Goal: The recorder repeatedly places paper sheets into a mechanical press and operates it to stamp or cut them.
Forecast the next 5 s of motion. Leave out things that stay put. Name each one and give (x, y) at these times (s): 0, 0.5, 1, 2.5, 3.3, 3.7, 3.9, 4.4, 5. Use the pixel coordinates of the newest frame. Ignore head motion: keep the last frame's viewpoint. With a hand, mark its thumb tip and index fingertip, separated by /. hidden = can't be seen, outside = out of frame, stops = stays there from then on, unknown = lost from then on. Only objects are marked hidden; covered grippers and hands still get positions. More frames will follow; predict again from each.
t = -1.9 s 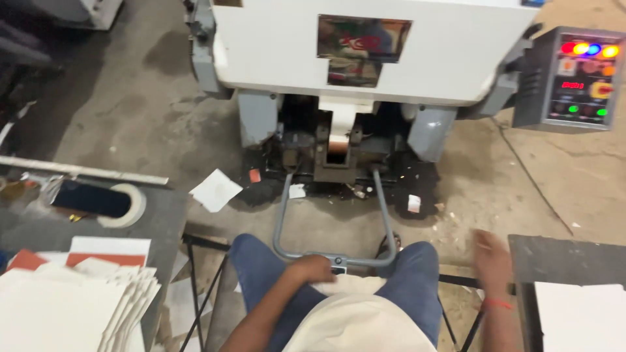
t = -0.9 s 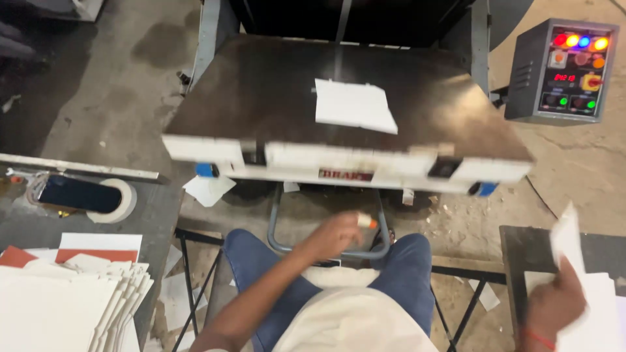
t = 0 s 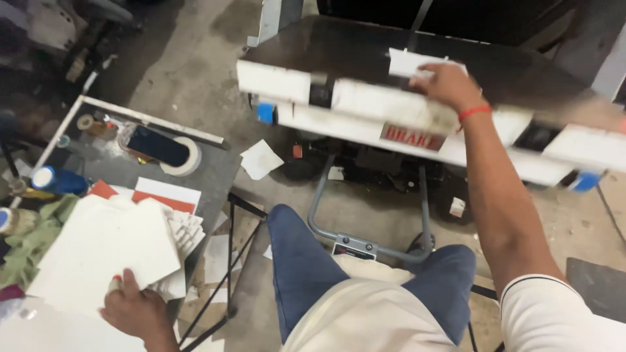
white paper sheet: (421, 65) hidden hidden (101, 266) (125, 255) (125, 255) (125, 255) (125, 255) hidden
white paper sheet: outside outside outside (420, 84) hidden hidden hidden (390, 137) (97, 258)
white paper sheet: hidden hidden hidden (612, 337) outside outside outside (438, 166) (415, 94)
left hand: (140, 284)/(131, 274) (96, 278)/(88, 276) unknown
right hand: (411, 85)/(417, 74) (503, 245)/(500, 234) (597, 351)/outside (402, 107)/(416, 94) (597, 324)/(617, 345) (597, 345)/outside outside (446, 204)/(439, 185) (415, 116)/(420, 107)

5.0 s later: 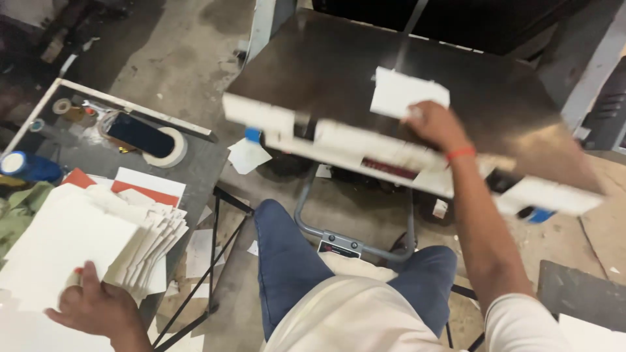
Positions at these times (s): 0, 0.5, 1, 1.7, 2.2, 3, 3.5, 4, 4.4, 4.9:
white paper sheet: (78, 249) (100, 247) (100, 247) (100, 247) (100, 247) hidden hidden hidden hidden hidden
white paper sheet: (409, 96) hidden hidden (424, 91) (335, 199) (42, 245) (85, 239) (103, 248) stops
white paper sheet: (593, 336) (593, 336) (618, 349) outside (421, 150) hidden hidden hidden (411, 129) (226, 201)
white paper sheet: hidden hidden hidden outside outside (603, 326) (590, 314) (607, 338) (508, 180) (400, 131)
left hand: (107, 281)/(102, 268) (302, 249)/(302, 245) (341, 241)/(337, 241) (399, 215)/(408, 215) (304, 228)/(317, 216) (43, 304)/(32, 298) (128, 277)/(121, 263) (342, 255)/(344, 246) (413, 181)/(417, 170) (212, 237)/(216, 219)
right hand: (408, 118)/(413, 109) (410, 236)/(414, 236) (559, 339)/outside (611, 305)/(612, 279) (408, 185)/(395, 171) (441, 65)/(438, 65) (551, 318)/(550, 307) outside (490, 218)/(485, 195) (388, 155)/(381, 149)

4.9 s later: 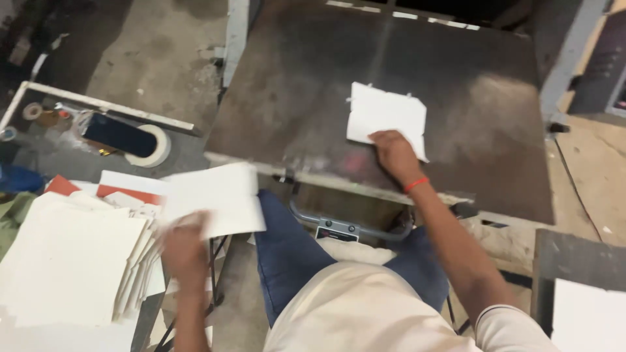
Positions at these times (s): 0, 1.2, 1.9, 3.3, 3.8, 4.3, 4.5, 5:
white paper sheet: (213, 200) (101, 253) (101, 253) hidden hidden hidden hidden hidden
white paper sheet: (387, 119) hidden (92, 254) stops
white paper sheet: (591, 318) (623, 327) outside hidden hidden hidden (407, 99) (272, 184)
white paper sheet: hidden hidden outside outside outside (594, 241) (570, 176) (399, 126)
left hand: (202, 237)/(205, 219) (335, 222)/(333, 221) (394, 193)/(386, 190) (329, 252)/(326, 244) (345, 232)/(340, 234) (385, 221)/(384, 217) (413, 157)/(408, 153) (249, 216)/(261, 201)
right hand: (378, 143)/(371, 137) (558, 305)/(582, 326) (589, 273)/(593, 259) (484, 237)/(484, 239) (574, 312)/(587, 323) unknown

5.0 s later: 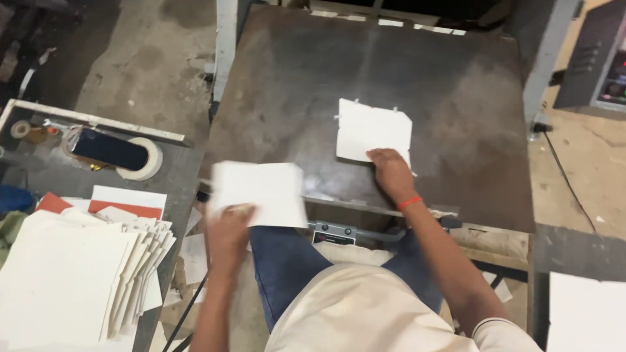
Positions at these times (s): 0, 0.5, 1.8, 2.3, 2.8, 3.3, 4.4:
white paper sheet: (258, 194) (66, 279) (82, 269) (82, 269) hidden hidden hidden
white paper sheet: (374, 133) hidden hidden (358, 183) (69, 259) (82, 266) (82, 266)
white paper sheet: (589, 313) (589, 313) hidden (380, 141) (391, 79) hidden hidden
left hand: (237, 227)/(248, 212) (143, 285)/(121, 285) (379, 242)/(375, 246) (357, 218)/(365, 191) (100, 300)/(99, 286) (278, 246)/(275, 237) (371, 227)/(363, 224)
right hand: (380, 162)/(370, 153) (418, 80)/(422, 80) unknown

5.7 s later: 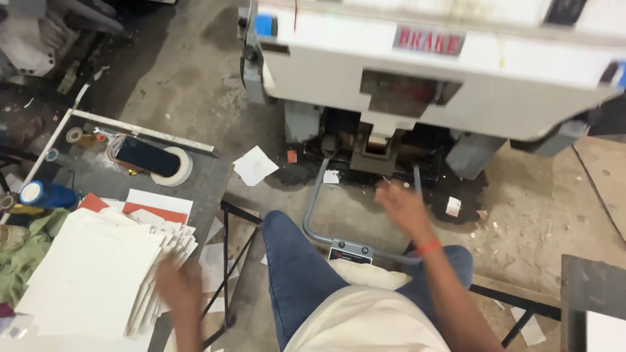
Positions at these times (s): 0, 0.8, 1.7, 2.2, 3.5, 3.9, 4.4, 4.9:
white paper sheet: hidden hidden (367, 160) (87, 261) (108, 261) (108, 261) (108, 261) hidden
white paper sheet: (606, 332) outside (410, 155) (407, 92) hidden (425, 75) (340, 198) (142, 256)
white paper sheet: hidden hidden (617, 334) (617, 334) outside outside (398, 141) (397, 41)
left hand: (197, 264)/(183, 256) (352, 245)/(346, 248) (377, 218)/(380, 185) (119, 292)/(120, 281) (352, 239)/(357, 234) (405, 194)/(406, 202) (319, 229)/(331, 219) (142, 286)/(124, 286)
right hand: (388, 194)/(391, 191) outside/(599, 344) (416, 187)/(406, 169) (399, 118)/(410, 100) outside outside (403, 173)/(393, 164) (409, 61)/(420, 49)

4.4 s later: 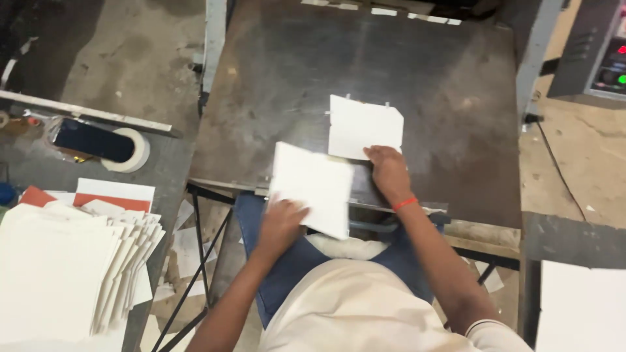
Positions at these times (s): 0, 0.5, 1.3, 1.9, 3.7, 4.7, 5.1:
white paper sheet: (312, 189) (104, 265) (42, 279) (59, 275) hidden hidden hidden
white paper sheet: (365, 129) (360, 22) hidden hidden hidden (57, 272) (57, 272)
white paper sheet: (584, 308) (584, 308) (568, 281) (622, 273) hidden (375, 92) (312, 195)
white paper sheet: hidden hidden hidden (566, 306) (583, 297) (506, 138) (365, 129)
left hand: (295, 221)/(306, 209) (109, 295)/(88, 297) (116, 292)/(93, 295) (359, 236)/(362, 232) unknown
right hand: (375, 158)/(366, 150) (375, 43)/(386, 29) (539, 284)/(550, 294) (598, 312)/(602, 301) (538, 288)/(561, 310) (499, 197)/(498, 175) (373, 160)/(362, 152)

